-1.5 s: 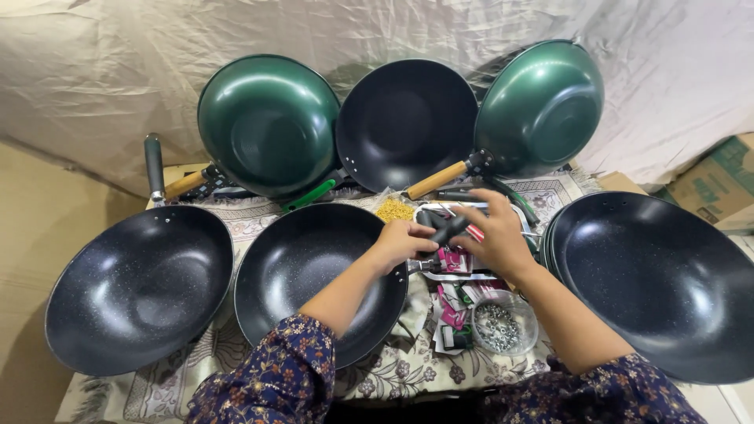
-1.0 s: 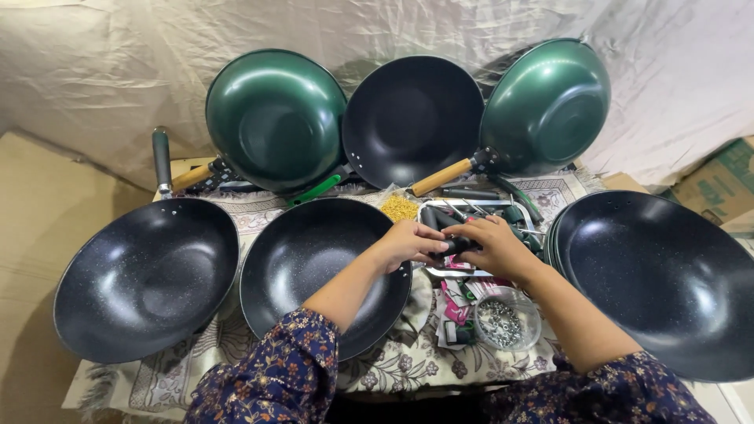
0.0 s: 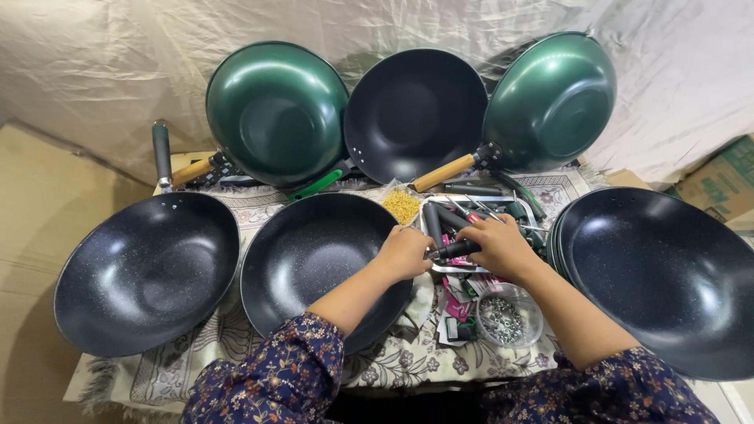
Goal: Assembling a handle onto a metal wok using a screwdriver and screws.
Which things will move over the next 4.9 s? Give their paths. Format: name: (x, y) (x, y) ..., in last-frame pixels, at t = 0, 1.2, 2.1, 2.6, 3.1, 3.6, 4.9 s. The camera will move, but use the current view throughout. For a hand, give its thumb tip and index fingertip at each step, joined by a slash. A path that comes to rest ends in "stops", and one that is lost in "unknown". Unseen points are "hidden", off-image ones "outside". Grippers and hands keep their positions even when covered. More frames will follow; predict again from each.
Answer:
black handle grip: (455, 250) (451, 254) (446, 250) (448, 249) (452, 248) (451, 248) (476, 239)
left hand: (428, 264)/(431, 250) (430, 267)/(426, 252) (433, 263)/(431, 244) (435, 260)/(431, 246) (428, 267)/(432, 241) (440, 266)/(434, 244) (492, 203)/(497, 194)
right hand: (473, 261)/(464, 240) (463, 268)/(455, 245) (449, 262)/(442, 242) (463, 263)/(450, 233) (471, 260)/(462, 238) (467, 259)/(460, 238) (507, 215)/(503, 213)

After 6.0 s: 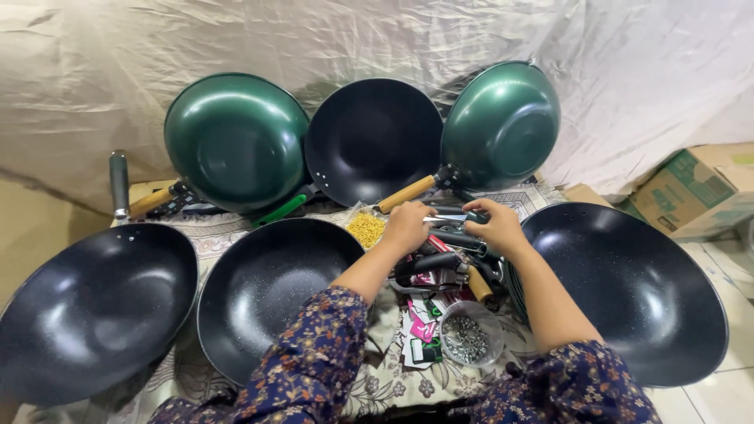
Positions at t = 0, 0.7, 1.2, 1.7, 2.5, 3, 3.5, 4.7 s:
green end cap with long bolt: (474, 217) (447, 209) (422, 233) (400, 226) (416, 235) (444, 226) (450, 226) (500, 220)
left hand: (430, 224)/(434, 216) (383, 228)/(387, 222) (388, 239)/(393, 233) (388, 230)/(384, 219) (402, 244)/(404, 238) (419, 241)/(423, 235) (423, 240)/(427, 234) (417, 258)/(418, 239)
right hand: (465, 229)/(465, 210) (467, 206)/(462, 196) (459, 216)/(462, 206) (460, 209)/(450, 213) (422, 230)/(430, 211) (443, 220)/(467, 203) (466, 209)/(463, 207) (524, 205)/(517, 213)

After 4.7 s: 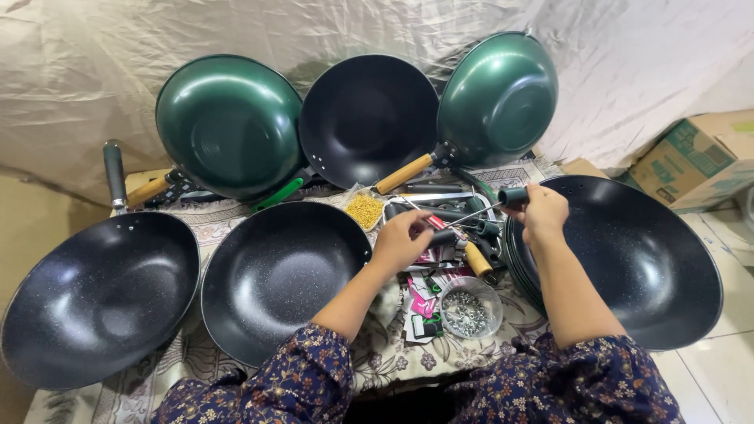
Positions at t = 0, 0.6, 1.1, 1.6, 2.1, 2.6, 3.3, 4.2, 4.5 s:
black handle grip: (438, 238) (430, 240) (429, 240) stops
green end cap with long bolt: (512, 196) (518, 201) (490, 209) (465, 228) stops
left hand: (430, 235)/(431, 217) (415, 258)/(412, 242) (415, 258)/(412, 242) (415, 259)/(412, 244) (416, 259)/(411, 244) (415, 256)/(410, 242) (393, 267)/(394, 244) (408, 256)/(399, 246) (407, 255)/(398, 245)
right hand: (535, 180)/(527, 189) (533, 181)/(527, 187) (504, 190)/(499, 197) (483, 212)/(480, 218) (474, 220)/(475, 223) (466, 222)/(456, 213) (468, 244)/(460, 221) (470, 241)/(457, 222) (470, 249)/(459, 220)

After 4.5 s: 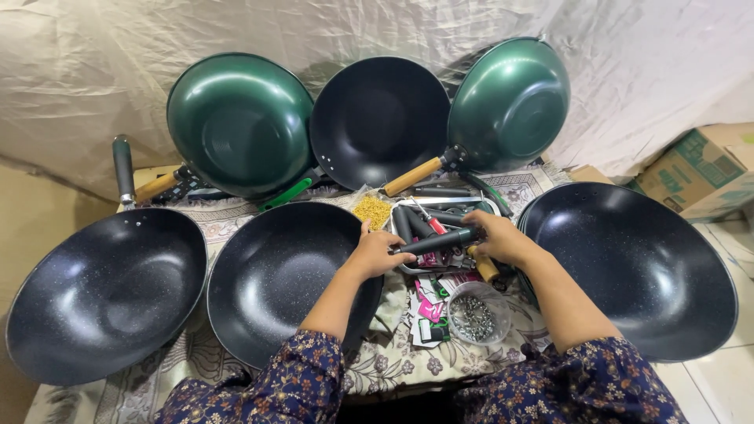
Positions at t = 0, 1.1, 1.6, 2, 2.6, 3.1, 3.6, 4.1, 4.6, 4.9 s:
left hand: (413, 256)/(404, 246) (463, 251)/(455, 229) stops
right hand: (477, 251)/(466, 222) (483, 245)/(476, 226) (485, 244)/(482, 229) (484, 237)/(477, 233) (490, 236)/(477, 230) (486, 228)/(474, 221) (484, 244)/(477, 228) (484, 244)/(478, 224) (481, 231)/(481, 228) (488, 237)/(474, 235)

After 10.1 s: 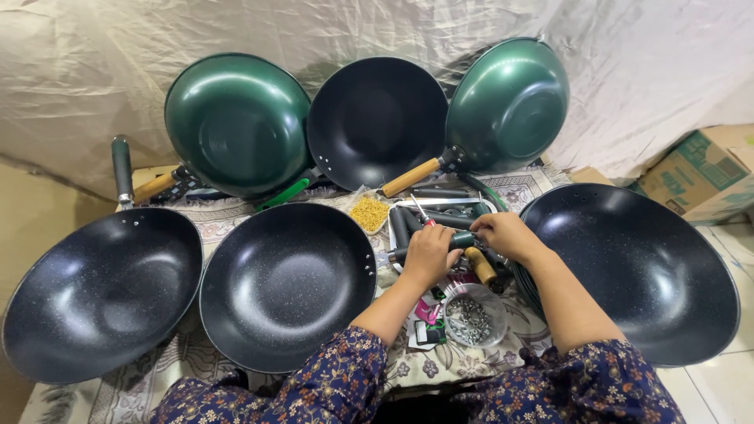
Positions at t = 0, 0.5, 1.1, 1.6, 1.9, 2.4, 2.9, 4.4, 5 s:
right hand: (483, 235)/(475, 232) (482, 241)/(479, 231) (485, 240)/(476, 234) (481, 235)/(479, 229) (481, 250)/(482, 233) (484, 246)/(481, 233) (488, 244)/(481, 233) (488, 250)/(479, 235) (482, 239)/(481, 239)

